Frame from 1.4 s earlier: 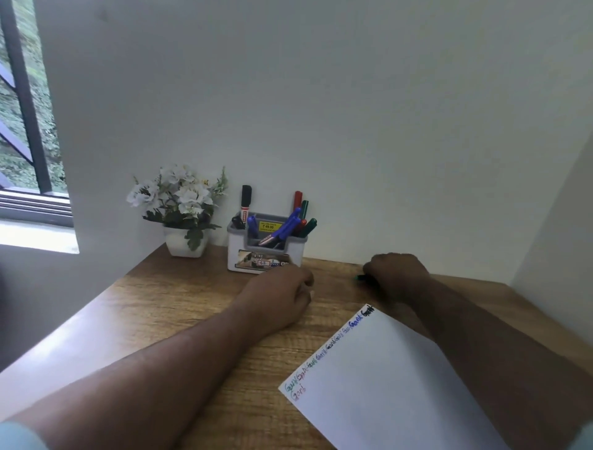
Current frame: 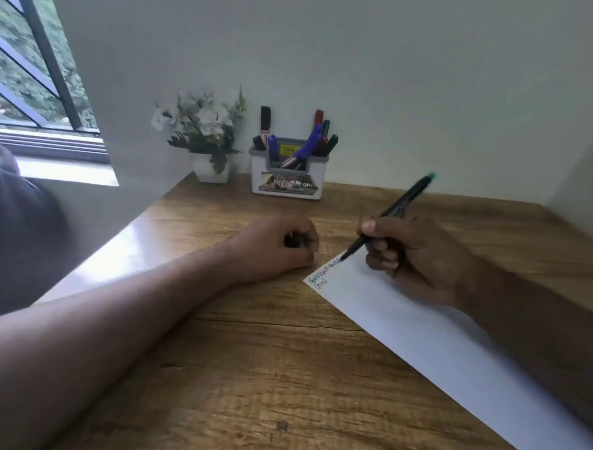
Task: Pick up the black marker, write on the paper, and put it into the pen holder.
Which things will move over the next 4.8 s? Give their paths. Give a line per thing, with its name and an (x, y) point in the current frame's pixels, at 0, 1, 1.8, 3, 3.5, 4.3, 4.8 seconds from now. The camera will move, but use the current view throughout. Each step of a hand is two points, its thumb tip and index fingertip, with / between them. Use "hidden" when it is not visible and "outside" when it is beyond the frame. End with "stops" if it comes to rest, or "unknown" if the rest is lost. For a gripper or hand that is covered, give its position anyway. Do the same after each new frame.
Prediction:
black marker with green end: (389, 215) (374, 228) (376, 225) (377, 223) (378, 222) (378, 225) (383, 220)
left hand: (317, 255)/(319, 254) (319, 267)/(335, 260) (319, 265)/(335, 259) (319, 266)/(336, 260) stops
right hand: (357, 233)/(372, 239) (341, 243)/(339, 256) (344, 240)/(343, 254) (346, 239)/(346, 253) (345, 238)/(345, 252) (345, 238)/(344, 251) (350, 234)/(346, 244)

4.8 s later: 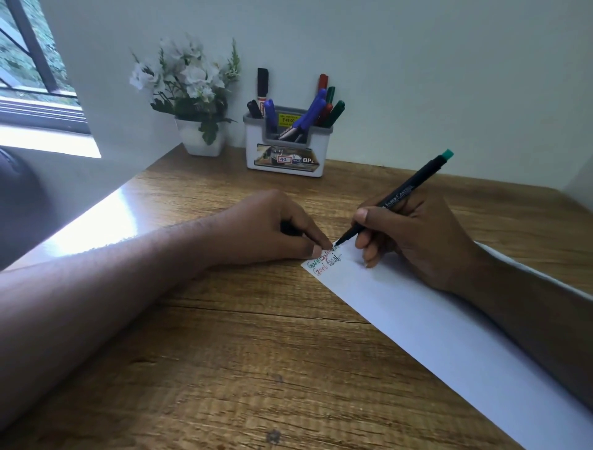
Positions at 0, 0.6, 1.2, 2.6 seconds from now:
black marker with green end: (394, 198) (403, 195) (380, 206) (265, 79)
black marker cap: (290, 228) (294, 208) (318, 214) hidden
left hand: (324, 250)/(337, 243) (322, 213)/(333, 214) (333, 180)/(351, 191) (272, 168)/(265, 143)
right hand: (356, 213)/(350, 225) (363, 204)/(356, 201) (332, 212)/(337, 218) (251, 66)/(256, 71)

